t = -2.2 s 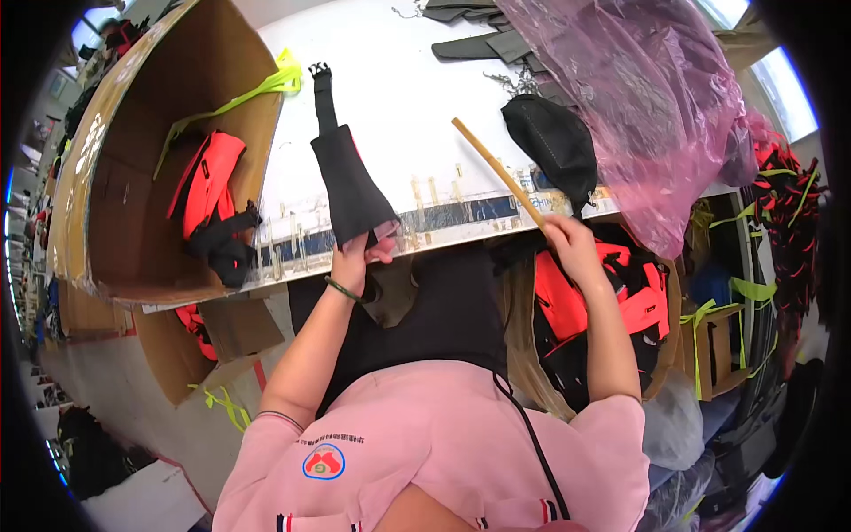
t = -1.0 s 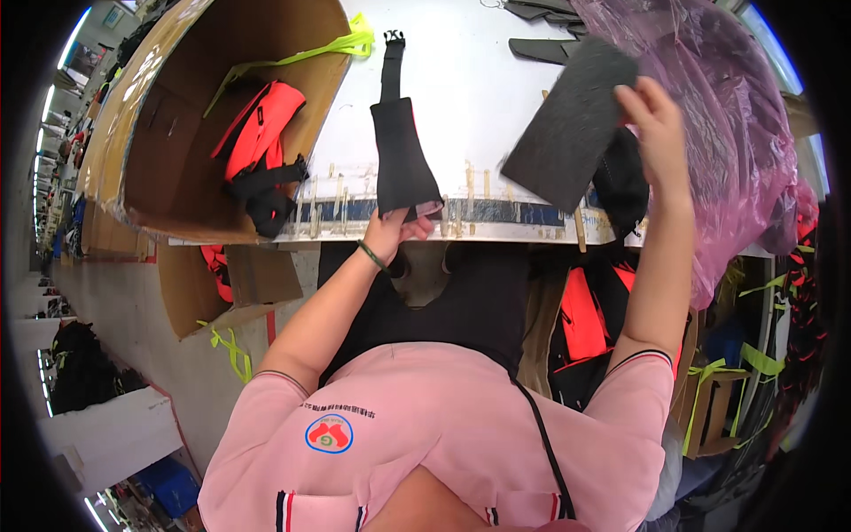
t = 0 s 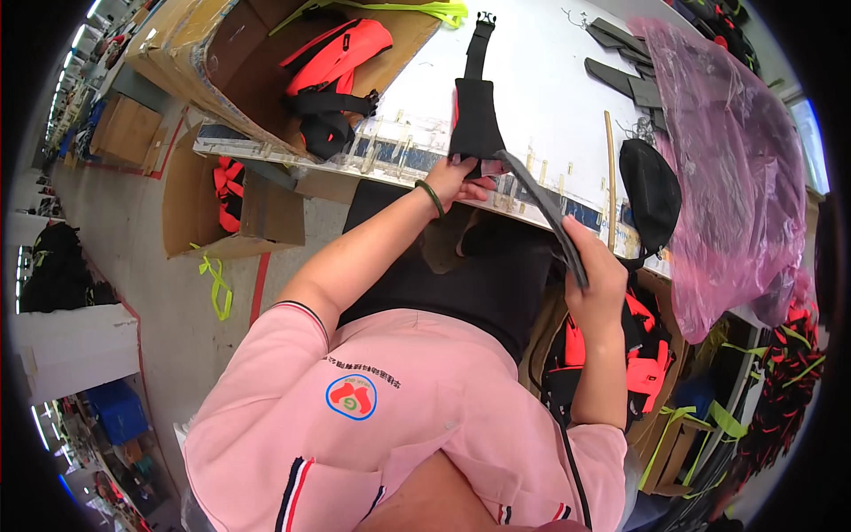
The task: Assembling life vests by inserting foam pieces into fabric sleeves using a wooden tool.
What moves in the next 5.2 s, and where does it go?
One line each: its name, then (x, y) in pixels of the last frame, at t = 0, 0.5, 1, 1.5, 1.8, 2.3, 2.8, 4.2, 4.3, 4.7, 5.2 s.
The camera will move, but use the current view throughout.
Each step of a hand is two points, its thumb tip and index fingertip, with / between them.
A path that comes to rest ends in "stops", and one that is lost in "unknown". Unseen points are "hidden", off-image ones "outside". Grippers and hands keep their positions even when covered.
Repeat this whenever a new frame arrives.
orange and black fabric sleeve with buckle strap: (475, 122) (504, 143) (500, 157) (487, 159) (487, 159) (484, 165) (485, 163) (468, 151) (465, 150) (466, 146) (464, 156)
gray foam piece: (549, 213) (491, 226) (480, 220) hidden hidden hidden hidden hidden hidden hidden hidden
left hand: (477, 157)/(487, 165) (496, 183)/(506, 186) (485, 207)/(498, 197) (475, 223)/(491, 217) (470, 215)/(484, 210) (476, 225)/(488, 214) (475, 221)/(481, 229) (467, 203)/(475, 207) (464, 201)/(472, 204) (449, 184)/(472, 203) (470, 231)/(475, 234)
right hand: (578, 264)/(572, 221) (519, 225)/(510, 195) (496, 223)/(497, 217) (484, 244)/(484, 231) (470, 226)/(477, 230) (468, 223)/(473, 231) (471, 217)/(473, 232) (469, 214)/(454, 183) (468, 214)/(454, 185) (462, 216)/(456, 190) (439, 191)/(458, 150)

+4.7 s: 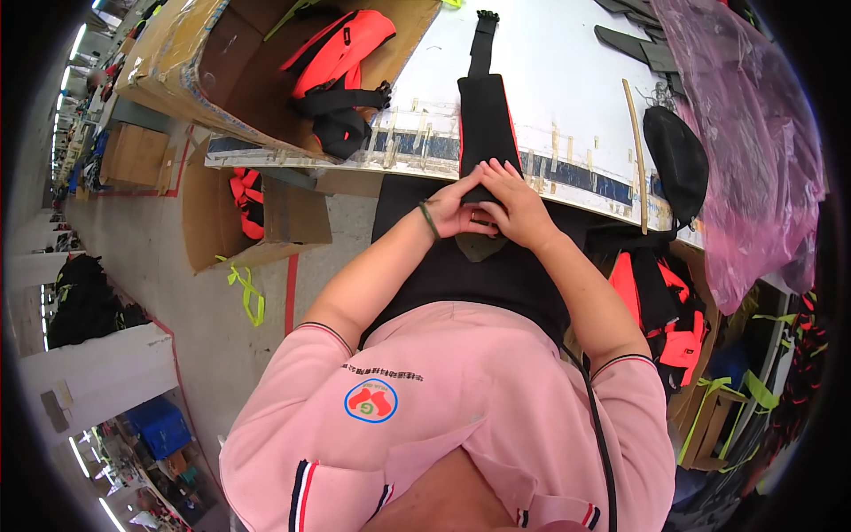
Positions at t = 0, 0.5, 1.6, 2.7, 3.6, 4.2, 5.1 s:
orange and black fabric sleeve with buckle strap: (487, 130) (485, 139) (525, 146) (540, 193) (632, 383) hidden hidden
orange and black fabric sleeve with buckle strap: (339, 52) (339, 52) (339, 52) (339, 52) (348, 35) outside (528, 69)
left hand: (474, 171)/(500, 187) (500, 216)/(504, 218) (515, 193)/(526, 232) (529, 159)/(544, 137) (348, 40)/(312, 23) outside (538, 151)/(512, 76)
right hand: (491, 202)/(482, 176) (465, 178)/(479, 135) (555, 204)/(551, 189) (567, 252)/(566, 231) (633, 405)/(628, 402) (726, 262)/(729, 255) (561, 122)/(555, 80)

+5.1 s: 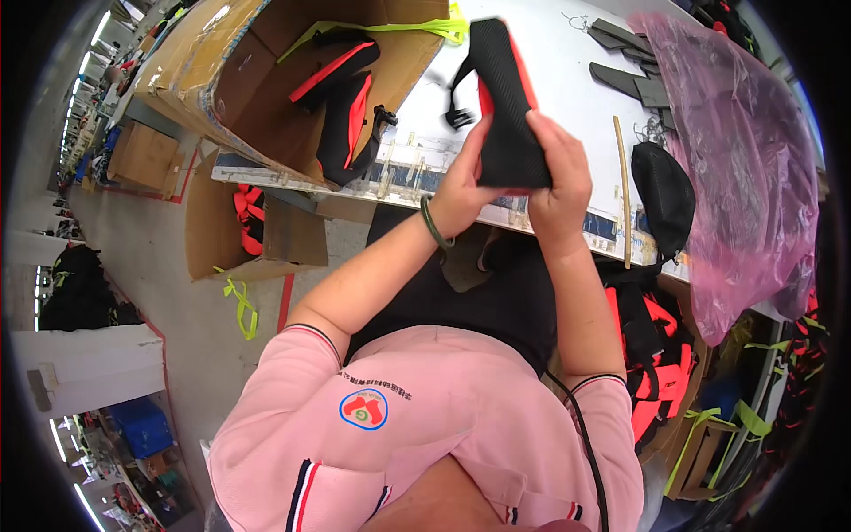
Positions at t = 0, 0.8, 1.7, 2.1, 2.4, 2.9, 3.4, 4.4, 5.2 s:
orange and black fabric sleeve with buckle strap: (507, 109) (492, 175) (491, 181) (493, 175) (494, 162) (499, 176) (504, 189) stops
wooden stick: (625, 190) (625, 190) (625, 190) (625, 190) (625, 190) (625, 190) (625, 190) (626, 190) (550, 299)
left hand: (517, 186)/(497, 114) (489, 224)/(495, 226) (491, 217)/(509, 228) (503, 218)/(510, 223) (503, 194)/(515, 198) (506, 226)/(514, 224) (500, 227)/(517, 233) (504, 224)/(519, 229) (511, 225)/(524, 234)
right hand: (540, 158)/(533, 118) (514, 223)/(506, 196) (519, 228)/(510, 199) (530, 218)/(516, 187) (530, 163)/(514, 143) (461, 174)/(496, 139) (482, 191)/(507, 153) (628, 237)/(632, 226) (597, 359)/(589, 355)

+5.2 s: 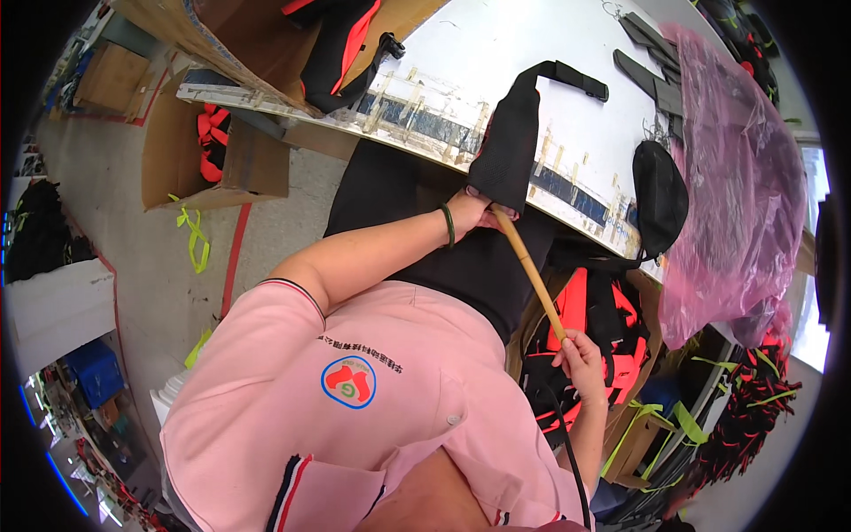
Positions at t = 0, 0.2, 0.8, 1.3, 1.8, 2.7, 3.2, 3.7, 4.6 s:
orange and black fabric sleeve with buckle strap: (508, 149) (510, 149) (501, 151) (497, 146) (502, 148) (519, 166) (509, 144) (507, 142) (477, 95)
wooden stick: (531, 273) (524, 265) (504, 223) (513, 232) (513, 249) (521, 236) (513, 229) (510, 251) (527, 222)
left hand: (505, 188)/(515, 200) (506, 187)/(517, 204) (496, 207)/(495, 216) (500, 198)/(510, 216) (505, 195)/(515, 209) (509, 215)/(518, 223) (500, 191)/(510, 204) (505, 190)/(513, 204) (474, 148)/(488, 160)
right hand: (566, 341)/(559, 335) (547, 329)/(538, 323) (506, 236)/(494, 236) (517, 263)/(505, 267) (509, 300)/(497, 299) (522, 246)/(510, 244) (507, 252)/(497, 250) (516, 299)/(511, 300) (561, 280)/(551, 283)

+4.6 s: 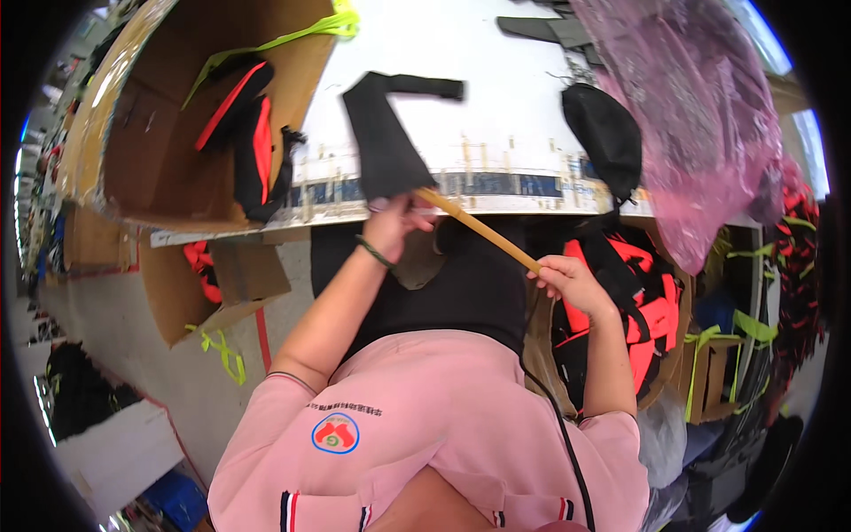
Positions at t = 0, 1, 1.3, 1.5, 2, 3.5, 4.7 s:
orange and black fabric sleeve with buckle strap: (384, 141) (407, 145) (409, 144) (406, 144) (406, 144) (436, 133) (425, 159)
wooden stick: (484, 231) (538, 145) stops
gray foam piece: hidden hidden (686, 148) (674, 146) (649, 121) (442, 215) hidden
left hand: (404, 189)/(424, 193) (419, 188)/(433, 198) (418, 188)/(432, 199) (416, 190)/(429, 198) (417, 189)/(432, 199) (456, 181)/(467, 173) (456, 217)/(467, 217)
right hand: (542, 270)/(534, 277) (677, 166)/(699, 155) (704, 168)/(720, 148) (678, 173)/(683, 150) (651, 147)/(656, 134) (474, 225)/(455, 202) (447, 247)/(449, 242)

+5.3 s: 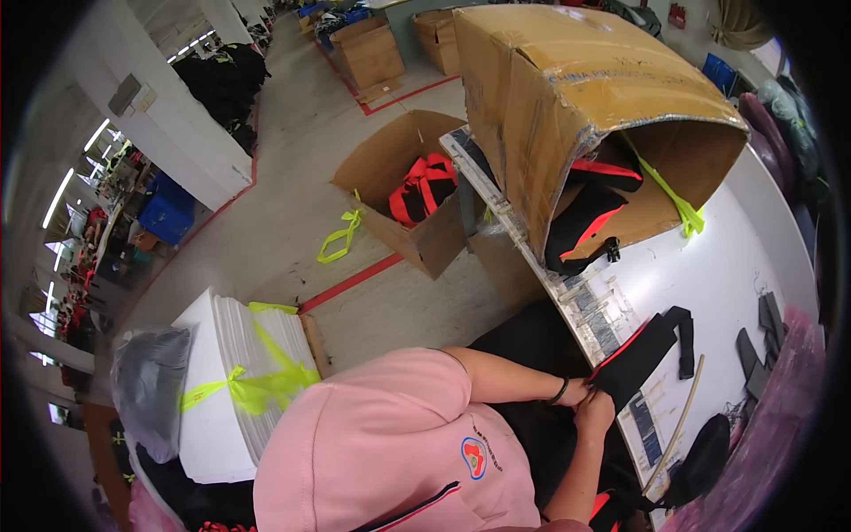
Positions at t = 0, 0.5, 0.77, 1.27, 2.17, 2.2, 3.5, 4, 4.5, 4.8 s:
orange and black fabric sleeve with buckle strap: (634, 360) (628, 357) (634, 354) (625, 343) (620, 348) (621, 348) (668, 374) (639, 376) (659, 309) (663, 316)
wooden stick: (679, 423) (679, 423) (679, 423) (679, 423) (679, 423) (679, 423) hidden (681, 420) (652, 427) (622, 435)
left hand: (598, 389)/(607, 391) (591, 390)/(595, 396) (596, 392)/(598, 399) (587, 396)/(592, 399) (583, 401)/(579, 406) (582, 402)/(579, 406) (642, 363)/(640, 389) (650, 382)/(656, 378) (668, 293)/(672, 291) (670, 300)/(674, 297)
right hand: (596, 385)/(594, 391) (583, 399)/(585, 394) (612, 403)/(628, 380) (592, 387)/(605, 367) (602, 351)/(637, 334) (606, 345)/(641, 330) (654, 433)/(660, 421) (655, 473)/(665, 469) (625, 491)/(621, 492) (598, 497)/(595, 495)

